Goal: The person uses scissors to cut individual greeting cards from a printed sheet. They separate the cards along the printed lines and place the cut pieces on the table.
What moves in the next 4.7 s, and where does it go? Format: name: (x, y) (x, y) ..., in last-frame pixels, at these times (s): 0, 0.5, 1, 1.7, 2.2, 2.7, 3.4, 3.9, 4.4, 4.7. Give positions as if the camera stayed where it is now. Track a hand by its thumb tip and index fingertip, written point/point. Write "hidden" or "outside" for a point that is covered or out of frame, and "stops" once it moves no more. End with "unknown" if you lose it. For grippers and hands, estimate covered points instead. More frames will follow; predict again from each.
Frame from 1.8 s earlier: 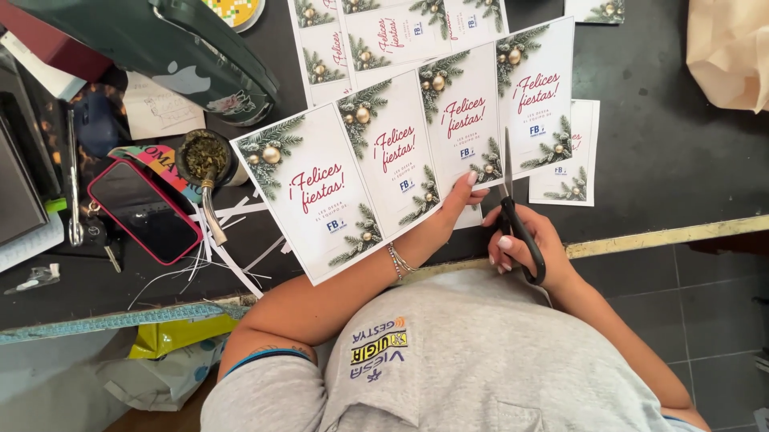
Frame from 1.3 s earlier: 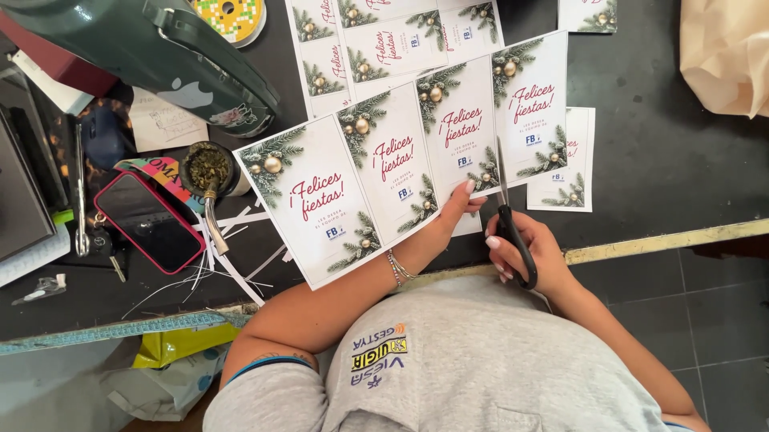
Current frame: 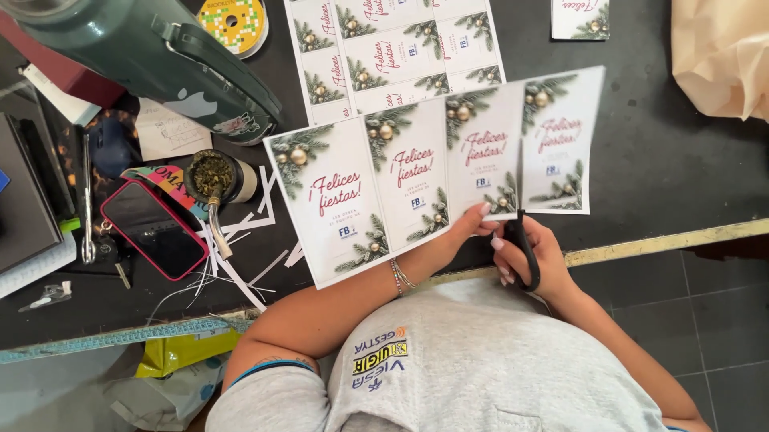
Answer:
black-handled scissors: (519, 218) (522, 224) (537, 216) (536, 221) (554, 216) (550, 214) (531, 207) (551, 187) (615, 194) (666, 202)
strip of printed greeting cards: (440, 170) (445, 174) (462, 186) (462, 190) (456, 201) (452, 196) (433, 181) (418, 173) (473, 158) (501, 148)
left hand: (488, 206)/(496, 218) (490, 208)/(497, 213) (507, 223)/(515, 229) (513, 229)/(518, 232) (504, 241)/(507, 244) (511, 237)/(515, 247) (501, 227)/(503, 243) (494, 218)/(496, 236) (484, 207)/(485, 223) (477, 197)/(487, 217)
right hand: (493, 241)/(495, 241) (495, 239)/(499, 239) (503, 240)/(509, 242) (503, 244)/(515, 246) (520, 231)/(530, 230) (518, 234)/(529, 229) (503, 223)/(511, 219) (526, 212)/(525, 210) (558, 218)/(587, 202) (593, 215)/(616, 208)

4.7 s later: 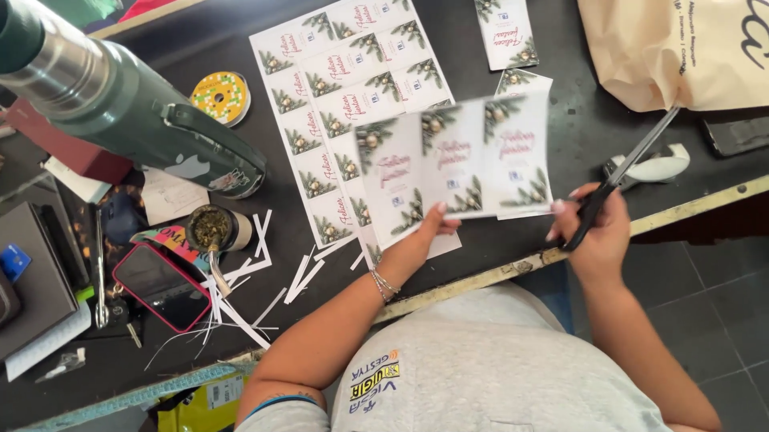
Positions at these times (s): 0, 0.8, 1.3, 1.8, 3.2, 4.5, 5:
black-handled scissors: (606, 188) (478, 221) (481, 219) (481, 219) (497, 221) (517, 213) (513, 200)
strip of printed greeting cards: (454, 164) (432, 153) (432, 154) (431, 154) (457, 170) (454, 196) (450, 198)
left hand: (440, 209)/(456, 227) (433, 203)/(449, 216) (434, 205)/(450, 218) (436, 206)/(451, 217) (457, 222)/(467, 237) (474, 238)/(482, 258) (474, 238)/(481, 257)
right hand: (548, 211)/(567, 201) (468, 254)/(466, 244) (470, 251)/(466, 243) (468, 248)/(471, 246) (475, 246)/(479, 245) (490, 241)/(498, 235) (490, 230)/(496, 228)

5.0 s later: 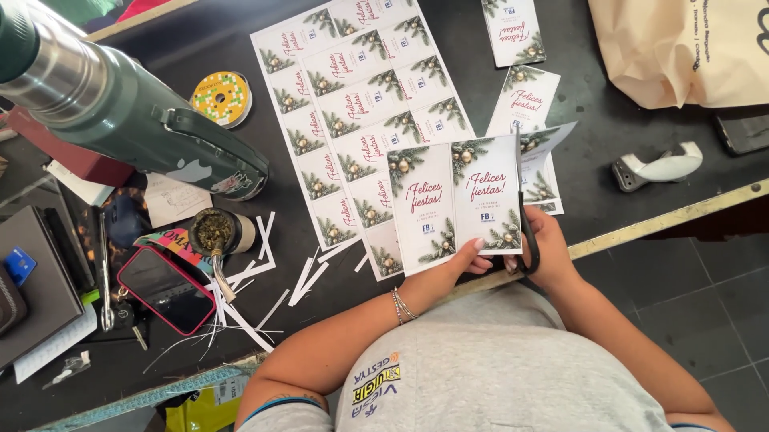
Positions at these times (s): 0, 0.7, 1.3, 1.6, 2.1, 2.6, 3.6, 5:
black-handled scissors: (521, 202) (507, 209) (539, 196) (599, 186) (494, 254) (486, 229) (488, 229) (514, 221)
strip of printed greeting cards: (457, 200) (446, 197) (449, 192) (498, 168) (444, 132) (463, 146) (466, 148) (502, 181)
left hand: (481, 242)/(489, 261) (472, 228)/(481, 241) (479, 232)/(478, 243) (448, 212)/(448, 202) (416, 192)/(415, 190) (432, 206)/(431, 204) (437, 209)/(436, 208) (469, 238)/(466, 239)
right hand: (498, 232)/(504, 230) (488, 231)/(495, 226) (505, 228)/(516, 216) (547, 212)/(568, 203) (484, 290)/(485, 270) (472, 260)/(470, 250) (471, 258)/(475, 256) (487, 249)/(495, 250)

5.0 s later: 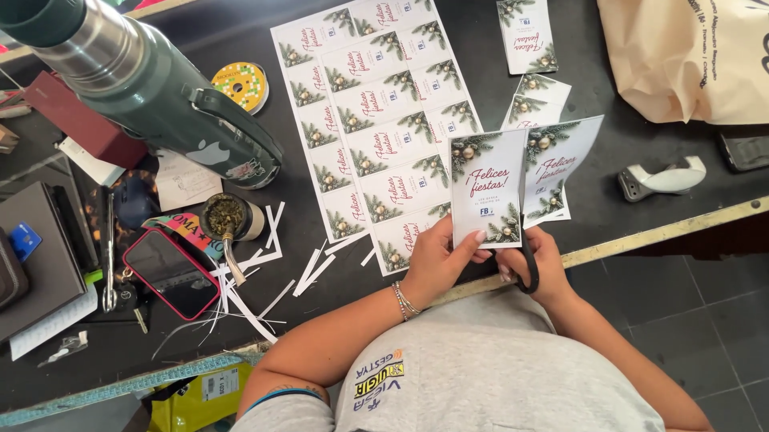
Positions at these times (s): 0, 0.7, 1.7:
black-handled scissors: (523, 223) (530, 218) (528, 207)
strip of printed greeting cards: (517, 180) (527, 196) (491, 202)
right hand: (494, 250)/(502, 251) (505, 245)/(512, 248) (507, 228)/(508, 242)

